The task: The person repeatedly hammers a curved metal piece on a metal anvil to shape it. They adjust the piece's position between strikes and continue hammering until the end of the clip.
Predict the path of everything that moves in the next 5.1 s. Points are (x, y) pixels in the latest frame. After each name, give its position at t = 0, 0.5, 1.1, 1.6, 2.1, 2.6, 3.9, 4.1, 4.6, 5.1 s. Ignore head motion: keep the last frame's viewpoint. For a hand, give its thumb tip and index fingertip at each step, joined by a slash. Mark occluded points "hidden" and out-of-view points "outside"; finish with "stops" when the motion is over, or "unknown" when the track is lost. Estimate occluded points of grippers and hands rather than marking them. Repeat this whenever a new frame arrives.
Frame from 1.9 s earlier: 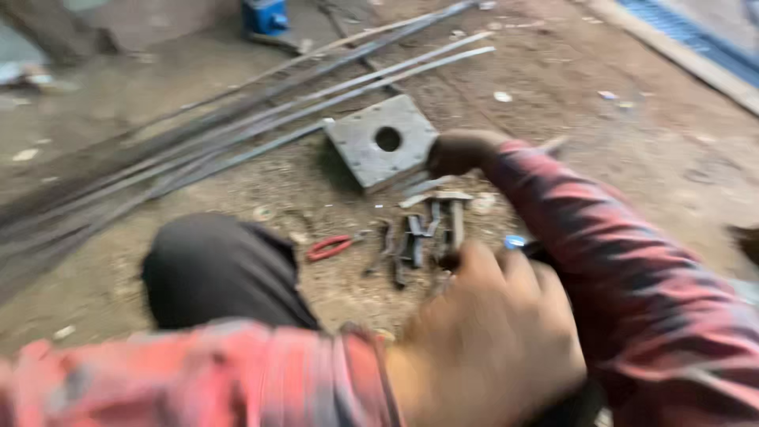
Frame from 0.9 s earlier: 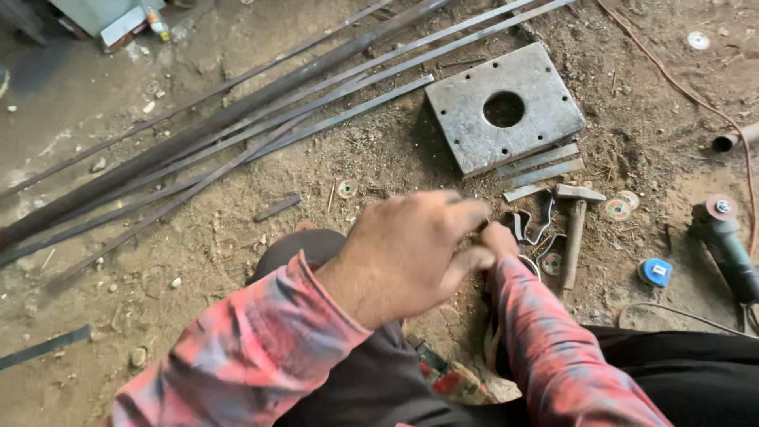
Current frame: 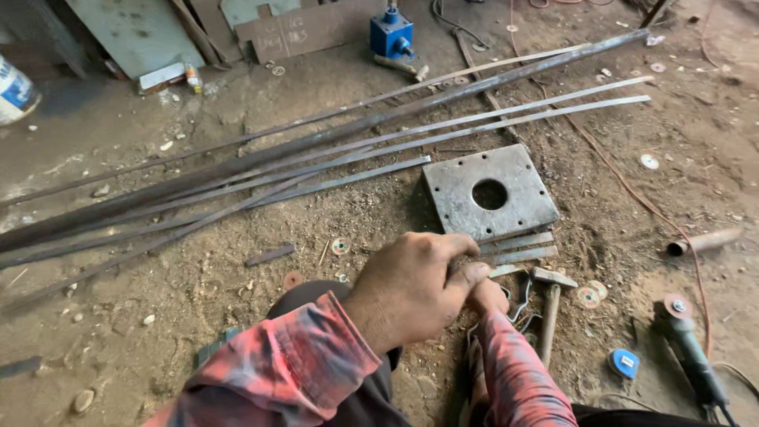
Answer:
wooden-handled hammer: (550, 306) (550, 306) (550, 306) (550, 306) (550, 306) (550, 306) (540, 314) (542, 268) (527, 225) (541, 250)
curved metal strip: hidden (504, 140) (467, 231) (463, 242) (476, 230) (480, 224) (465, 231) (465, 231) (466, 235) (459, 228)
left hand: (483, 272)/(469, 262) (446, 178)/(440, 188) (439, 273)/(441, 279) (422, 273)/(414, 271) (415, 253)/(426, 236) (436, 244)/(439, 231) (437, 253)/(432, 233) (438, 249)/(432, 238) (434, 252)/(427, 242) outside/(417, 426)
right hand: (463, 292)/(476, 294) (510, 153)/(510, 158) (465, 256)/(455, 249) (481, 263)/(477, 248) (499, 261)/(494, 248) (492, 236)/(494, 224) (531, 318)/(533, 325) (533, 296)/(549, 287) (511, 263)/(522, 267) (529, 270)/(536, 270)

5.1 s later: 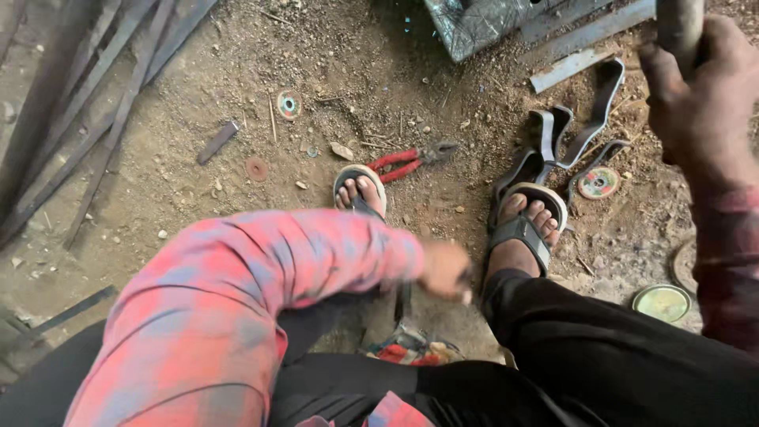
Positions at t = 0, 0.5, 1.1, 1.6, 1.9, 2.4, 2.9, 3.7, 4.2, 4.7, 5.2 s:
wooden-handled hammer: (680, 30) (706, 25) outside outside outside outside outside outside outside outside (601, 15)
curved metal strip: (513, 7) outside outside outside (528, 7) (524, 10) outside (498, 18) (512, 17) (533, 21) (544, 11)
left hand: (468, 302)/(458, 285) (481, 356)/(460, 343) (510, 29)/outside (502, 35)/(491, 15) (498, 38)/(487, 19) (500, 44)/(482, 41) outside/(499, 7) (468, 48)/(464, 60) (466, 55)/(461, 38) (495, 45)/(482, 46) (503, 34)/(503, 34)
right hand: (649, 66)/(668, 63) (668, 70)/(686, 78) (637, 69)/(653, 60) (617, 52)/(640, 53) (619, 43)/(637, 46) (623, 37)/(656, 30) (620, 45)/(655, 41) (623, 50)/(654, 48) (623, 47)/(656, 47) (619, 45)/(640, 57) (559, 84)/(574, 102)

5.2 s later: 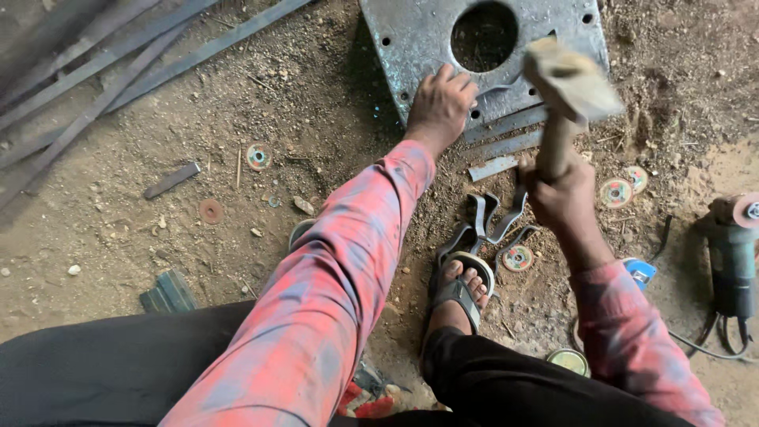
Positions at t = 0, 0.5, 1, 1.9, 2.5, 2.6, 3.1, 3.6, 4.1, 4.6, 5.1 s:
wooden-handled hammer: (563, 116) (617, 146) (708, 158) outside outside outside (755, 64) outside (609, 63) (606, 88) (582, 72)
curved metal strip: (500, 87) (501, 94) (500, 97) (485, 114) (493, 98) (486, 109) (488, 98) (494, 97) (494, 92) (487, 109) (487, 100)
left hand: (462, 98)/(461, 98) (455, 108)/(458, 113) (452, 113)/(452, 116) (440, 118)/(444, 120) (440, 114)/(443, 118) (441, 117)/(442, 119) (443, 115)/(446, 118) (447, 111)/(451, 114) (452, 113)/(451, 114) (442, 114)/(447, 113) (446, 108)/(443, 119)
right hand: (518, 157)/(530, 174) (528, 166)/(537, 169) (567, 158)/(578, 162) (635, 123)/(642, 157) (627, 123)/(632, 137) (619, 125)/(630, 122) (591, 149)/(598, 156) (608, 150)/(614, 168) (556, 161)/(562, 160) (548, 156)/(558, 161) (538, 138)/(547, 147)

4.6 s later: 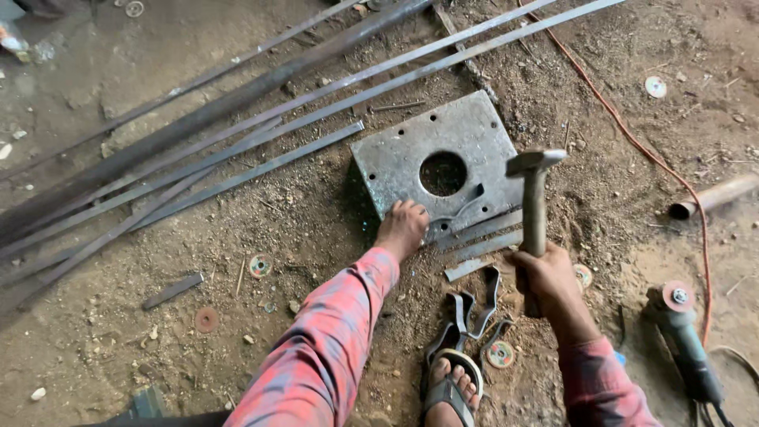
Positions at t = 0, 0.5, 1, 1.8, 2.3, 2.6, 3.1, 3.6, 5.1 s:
wooden-handled hammer: (535, 204) (516, 193) (530, 184) (523, 177) (612, 262) (612, 262) (612, 262) (515, 220) (492, 212)
curved metal strip: (455, 213) (454, 207) (451, 207) (420, 228) (554, 289) outside hidden hidden hidden
curved metal strip: (489, 306) (489, 306) (489, 306) (489, 306) (489, 306) (489, 306) (489, 306) (451, 294) (448, 191)
left hand: (420, 217)/(423, 217) (423, 213)/(421, 221) (419, 215)/(421, 218) (412, 248)/(406, 251) (512, 320)/(508, 317) (503, 344)/(501, 327) (485, 323)/(481, 312) (470, 305)/(462, 298) (440, 208)/(434, 207)
right hand: (506, 252)/(514, 255) (495, 238)/(503, 245) (499, 232)/(509, 235) (518, 223)/(539, 214) (538, 311)/(526, 295) outside outside (507, 271)/(526, 254) (480, 245)/(490, 244)

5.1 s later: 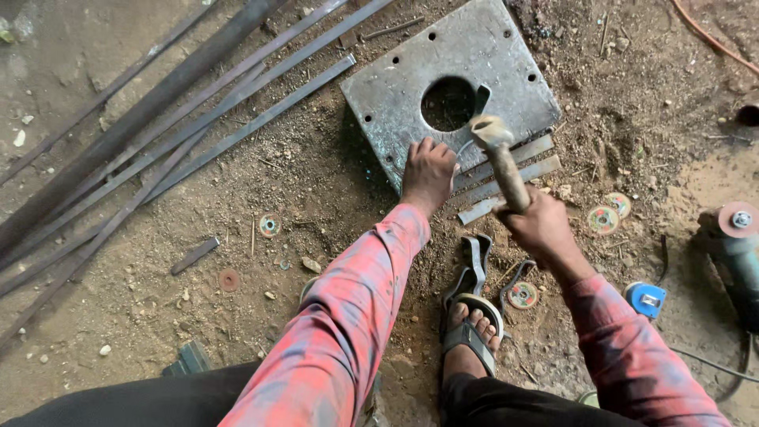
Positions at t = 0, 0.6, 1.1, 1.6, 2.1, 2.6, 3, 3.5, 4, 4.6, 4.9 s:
wooden-handled hammer: (503, 164) (506, 173) (511, 160) (585, 161) (712, 146) (710, 111) (536, 129) (530, 150) (526, 151) (540, 159) (557, 152)
curved metal strip: (467, 142) (479, 126) (475, 144) (473, 146) (472, 160) (473, 160) (472, 165) (466, 159) (467, 165) (448, 164) (449, 149)
left hand: (453, 164)/(448, 163) (456, 175)/(449, 170) (452, 177)/(446, 170) (441, 183)/(437, 178) (437, 189)/(434, 181) (435, 190)/(435, 182) (431, 192)/(433, 186) (421, 187)/(427, 184) (424, 187)/(429, 184) (458, 136)/(489, 122) (433, 147)/(428, 147)
right hand: (498, 201)/(509, 199) (492, 219)/(504, 224) (500, 214)/(512, 216) (521, 185)/(536, 199) (574, 178)/(585, 187) (584, 181)/(595, 190) (525, 199)/(536, 196) (515, 210)/(526, 208) (524, 201)/(532, 188) (516, 211)/(525, 215) (524, 204)/(535, 208)

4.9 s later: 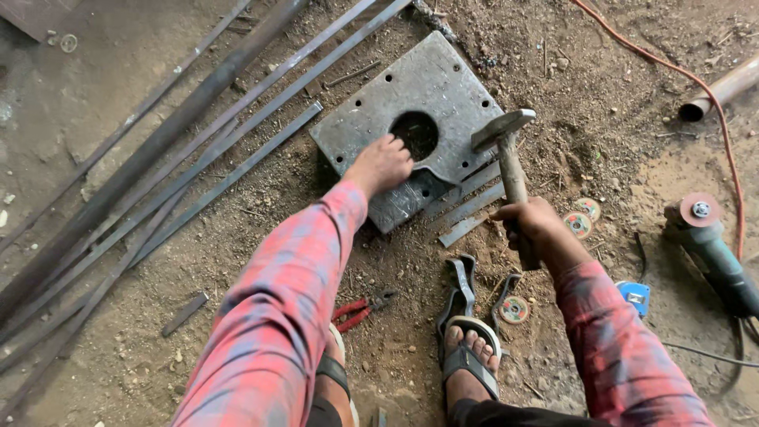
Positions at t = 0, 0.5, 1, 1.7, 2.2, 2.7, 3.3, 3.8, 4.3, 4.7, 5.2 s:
wooden-handled hammer: (510, 166) (569, 147) (535, 121) (622, 141) (515, 185) (523, 178) (520, 179) (514, 175) (516, 176) (517, 179) (530, 158)
left hand: (404, 170)/(400, 170) (403, 195)/(399, 198) (399, 195)/(399, 196) (405, 195)/(405, 197) (406, 191)/(404, 194) (410, 191)/(404, 185) (403, 187)/(393, 185) (410, 189)/(405, 171) (402, 191)/(393, 173) (404, 199)/(394, 181) (403, 199)/(393, 184)
right hand: (494, 216)/(504, 219) (496, 198)/(506, 200) (492, 202)/(501, 204) (539, 193)/(547, 194) (508, 228)/(519, 234) (507, 228)/(513, 230) (501, 227)/(509, 232) (499, 228)/(503, 232) (500, 228)/(505, 234) (501, 229)/(504, 235) (493, 216)/(505, 221)

